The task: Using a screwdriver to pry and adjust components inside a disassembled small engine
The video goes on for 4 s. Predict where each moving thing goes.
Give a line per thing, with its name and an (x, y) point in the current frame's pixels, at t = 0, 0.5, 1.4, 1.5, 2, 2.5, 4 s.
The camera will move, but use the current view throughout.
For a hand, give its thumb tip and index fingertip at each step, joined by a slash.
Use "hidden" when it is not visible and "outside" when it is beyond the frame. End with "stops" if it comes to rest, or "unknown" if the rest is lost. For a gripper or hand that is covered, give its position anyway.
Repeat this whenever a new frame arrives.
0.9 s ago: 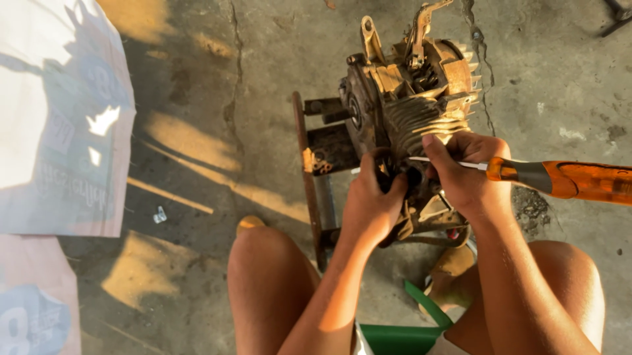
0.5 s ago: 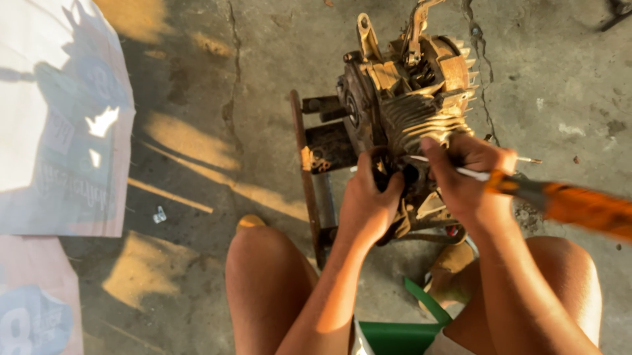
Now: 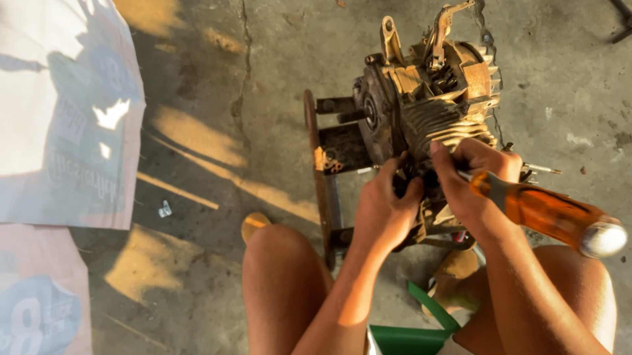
orange-handled screwdriver: (509, 197) (556, 190) (448, 129) (402, 128) (361, 144) (353, 141) (317, 162)
left hand: (417, 186)/(407, 162) (414, 182)/(413, 165) (412, 168)/(412, 165) (416, 168)/(411, 165) (414, 168)/(412, 152) (412, 159)/(409, 152) (392, 158)/(379, 163)
right hand: (441, 147)/(460, 178) (467, 143)/(474, 176) (427, 156)/(422, 152) (416, 152)/(419, 150) (457, 143)/(446, 127) (462, 161)/(454, 155) (445, 166)/(440, 159)

